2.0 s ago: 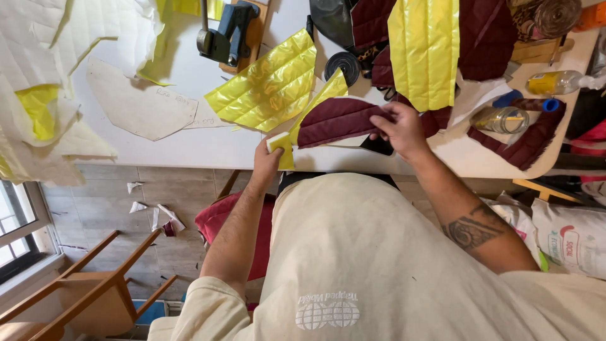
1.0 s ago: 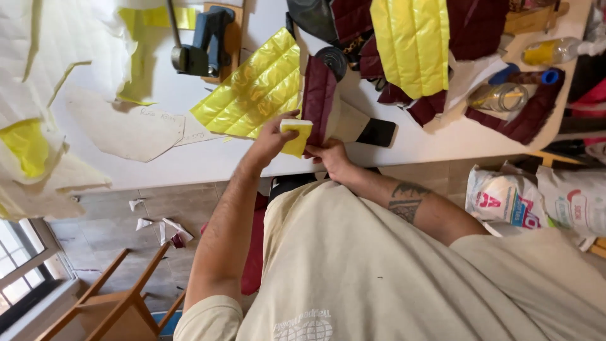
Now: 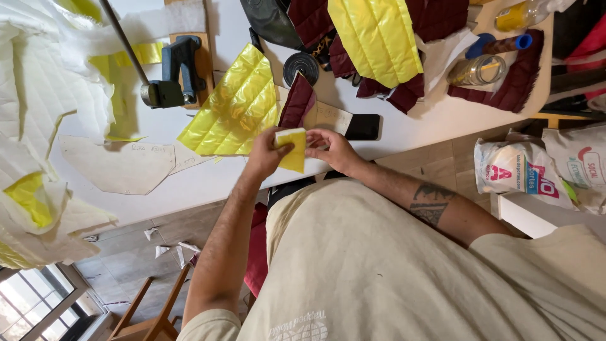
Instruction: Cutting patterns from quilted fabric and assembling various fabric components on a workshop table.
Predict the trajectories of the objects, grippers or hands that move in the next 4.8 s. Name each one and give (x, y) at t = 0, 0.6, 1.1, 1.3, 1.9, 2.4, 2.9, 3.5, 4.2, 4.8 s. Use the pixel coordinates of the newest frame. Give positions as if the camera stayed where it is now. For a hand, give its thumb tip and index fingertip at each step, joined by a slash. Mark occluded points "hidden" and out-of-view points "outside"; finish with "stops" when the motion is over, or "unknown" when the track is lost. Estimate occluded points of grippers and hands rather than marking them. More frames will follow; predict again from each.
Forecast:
small yellow quilted square: (292, 149) (401, 131) (434, 114) (435, 100) (423, 87) stops
maroon half-moon quilted piece: (297, 101) (302, 110) (315, 107) (318, 107) (312, 116) (301, 124) (309, 122) stops
long yellow quilted panel: (377, 36) (377, 36) (377, 36) (377, 36) (373, 16) (383, 44) (350, 128) (280, 157) (335, 142) (316, 161)
large maroon quilted panel: (437, 17) (437, 17) (437, 17) (437, 17) (437, 17) (437, 17) (437, 17) (371, 42) (341, 156) (335, 157)
left hand: (293, 149)/(289, 133) (292, 118)/(288, 111) (309, 132)/(309, 124) (312, 134)/(312, 126) (313, 153)/(313, 145) (302, 157)/(292, 143) (328, 160)/(323, 154) (291, 169)/(275, 149) (323, 143)/(324, 133) (309, 180)/(309, 174)
right hand: (306, 151)/(309, 134) (404, 134)/(408, 137) (437, 113)/(439, 117) (441, 94)/(440, 94) (397, 57)/(416, 45) (406, 112)/(409, 103) (383, 87)/(393, 74) (374, 85)/(384, 77) (357, 132)/(366, 133) (366, 90)/(366, 70)

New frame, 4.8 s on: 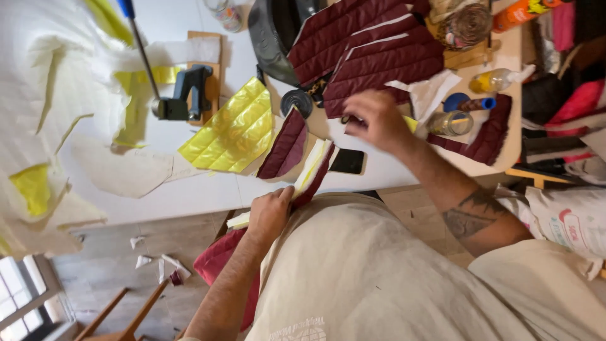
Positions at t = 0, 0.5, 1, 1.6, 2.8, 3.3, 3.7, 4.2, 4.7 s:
long yellow quilted panel: (298, 183) (286, 206) (290, 208) (265, 214) (243, 214) (209, 170) (228, 118) (252, 119) hidden
large maroon quilted panel: (313, 180) (305, 193) (310, 196) hidden (262, 208) (251, 167) (270, 121) hidden hidden
large maroon quilted panel: (383, 71) (367, 78) (356, 77) (194, 103) (181, 131) stops
large maroon quilted panel: (327, 36) (327, 36) (327, 36) (327, 36) (327, 36) (317, 33) (289, 101) (279, 132) (244, 152)
left hand: (291, 200)/(291, 194) (271, 230)/(274, 224) (276, 230)/(281, 221) (259, 228)/(260, 226) (230, 232)/(231, 232) (239, 196)/(232, 201) (264, 149)/(253, 148) (283, 152)/(272, 146) (253, 175)/(237, 168)
right hand: (348, 126)/(349, 110) (385, 53)/(378, 42) (381, 55)/(373, 38) (288, 94)/(301, 78) (329, 49)/(332, 21) (349, 39)/(336, 24) (305, 111)/(299, 95) (305, 133)/(309, 130) (344, 85)/(349, 91)

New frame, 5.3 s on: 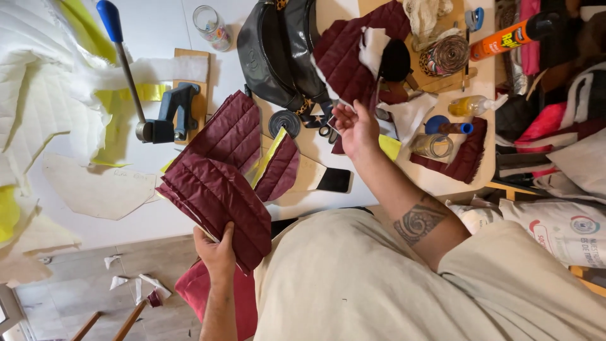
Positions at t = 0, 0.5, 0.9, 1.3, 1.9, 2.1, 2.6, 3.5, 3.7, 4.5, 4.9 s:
long yellow quilted panel: hidden hidden (151, 257) (152, 292) (161, 264) (172, 230) hidden hidden hidden hidden hidden
large maroon quilted panel: (220, 204) (200, 214) (172, 252) (168, 289) (166, 266) (181, 235) (251, 192) (248, 232) (251, 216) (206, 277) (198, 303)
large maroon quilted panel: (348, 62) (285, 184) (234, 251) (223, 158) (217, 146) stops
large maroon quilted panel: (388, 21) (388, 21) (388, 21) (388, 21) (388, 21) (388, 21) (388, 21) (377, 35) (377, 60) (302, 179) (263, 219)
left hand: (228, 225)/(214, 225) (212, 228)/(194, 232) (195, 257)/(180, 265) (193, 289)/(181, 294) (199, 273)/(186, 279) (212, 251)/(197, 251) (245, 214)/(233, 203) (252, 253)/(238, 257) (250, 238)/(235, 242) (225, 239)/(221, 221) (243, 228)/(242, 212)
right hand: (353, 104)/(346, 108) (318, 218)/(337, 226) (259, 235)/(275, 231) (224, 105)/(232, 107) (219, 163)/(221, 154) (239, 214)/(238, 189) (317, 130)/(317, 126) (385, 41)/(391, 34) (388, 52)/(395, 42) (306, 162)/(303, 148) (241, 284)/(249, 279)

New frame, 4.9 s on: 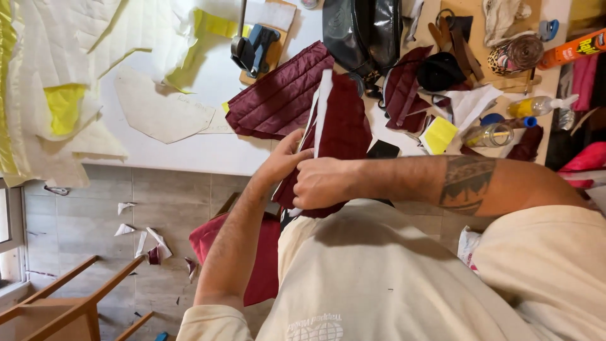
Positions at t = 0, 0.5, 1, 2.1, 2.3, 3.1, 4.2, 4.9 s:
maroon half-moon quilted piece: (336, 128) (336, 128) (336, 128) (336, 128) (336, 128) (336, 128) (299, 105) (280, 95)
yellow half-moon quilted piece: (339, 101) (339, 101) (339, 101) (339, 101) (339, 101) (339, 101) (290, 80) (292, 61)
large maroon quilted panel: (295, 166) (316, 108) hidden hidden hidden hidden hidden hidden
large maroon quilted panel: (339, 137) (346, 138) (344, 145) (326, 145) (322, 155) (317, 94) stops
left hand: (313, 147)/(315, 133) (304, 146)/(309, 136) (323, 148)/(330, 135) (284, 169)/(283, 146) (278, 192)/(279, 169) (243, 129)/(230, 123) (284, 133)/(272, 103) (342, 133)/(342, 123)
right hand: (301, 198)/(311, 195) (295, 197)/(296, 178) (376, 119)/(366, 116) (356, 140)/(356, 122) (349, 150)/(353, 131) (352, 106)/(363, 99) (302, 77)/(309, 68) (393, 114)/(396, 120)

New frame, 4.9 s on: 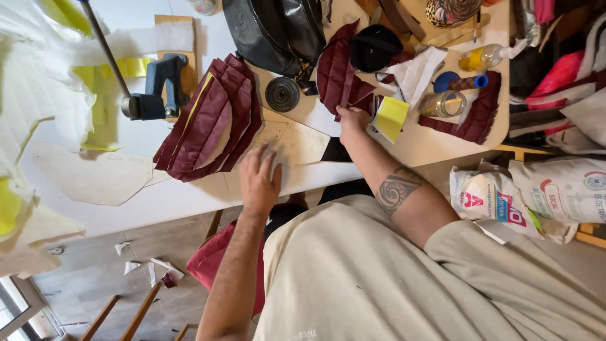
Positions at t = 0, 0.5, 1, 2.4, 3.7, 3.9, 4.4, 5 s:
second maroon half-moon quilted piece: (337, 74) (322, 170) (201, 140) (211, 131) stops
bunch of small maroon quilted squares: (364, 102) (364, 102) (364, 102) (346, 131) (265, 170) (264, 181) (287, 156) (285, 169)
small white-backed maroon square: hidden hidden hidden hidden hidden hidden (341, 130) (305, 167)
left hand: (279, 161)/(274, 152) (294, 158)/(270, 148) (180, 160)/(148, 168) (345, 138)/(337, 126) (263, 169)/(255, 172) (260, 183)/(254, 185) (288, 157)/(276, 153) (300, 175)/(286, 159)
right hand: (336, 106)/(342, 110) (364, 170)/(360, 163) (216, 92)/(213, 81) (371, 123)/(376, 120) (319, 61)/(322, 31) (324, 26)/(329, 8) (360, 143)/(342, 127) (323, 68)/(329, 57)

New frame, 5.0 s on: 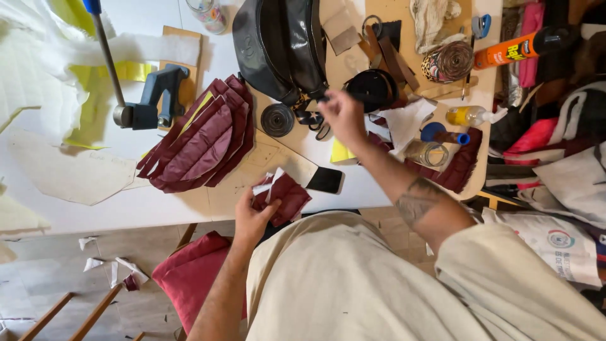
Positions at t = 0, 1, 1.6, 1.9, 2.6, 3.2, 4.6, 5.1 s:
bunch of small maroon quilted squares: (267, 194) (274, 184) (262, 192) (255, 194) (270, 175) (275, 168) (277, 192) (225, 190)
small white-backed maroon square: (288, 195) (293, 181) (282, 192) (276, 195) (289, 177) (291, 160) hidden hidden
small white-backed maroon square: (341, 31) (323, 146) (326, 142) (331, 138) (303, 152) (295, 174) (292, 195) hidden
small white-backed maroon square: (379, 142) (379, 142) (379, 142) (379, 142) (379, 142) (379, 142) (328, 198) (234, 185)
left hand: (281, 202)/(270, 184) (289, 187)/(265, 154) (273, 199)/(253, 165) (265, 202)/(246, 171) (279, 182)/(260, 163) (281, 180)/(261, 158) (282, 198)/(266, 177) (223, 195)/(189, 170)
right hand: (318, 104)/(325, 94) (338, 138)/(329, 130) (341, 132)/(337, 125) (328, 134)/(338, 131) (300, 157)/(307, 158) (289, 176)/(294, 170) (327, 203)/(330, 186) (237, 191)/(245, 170)

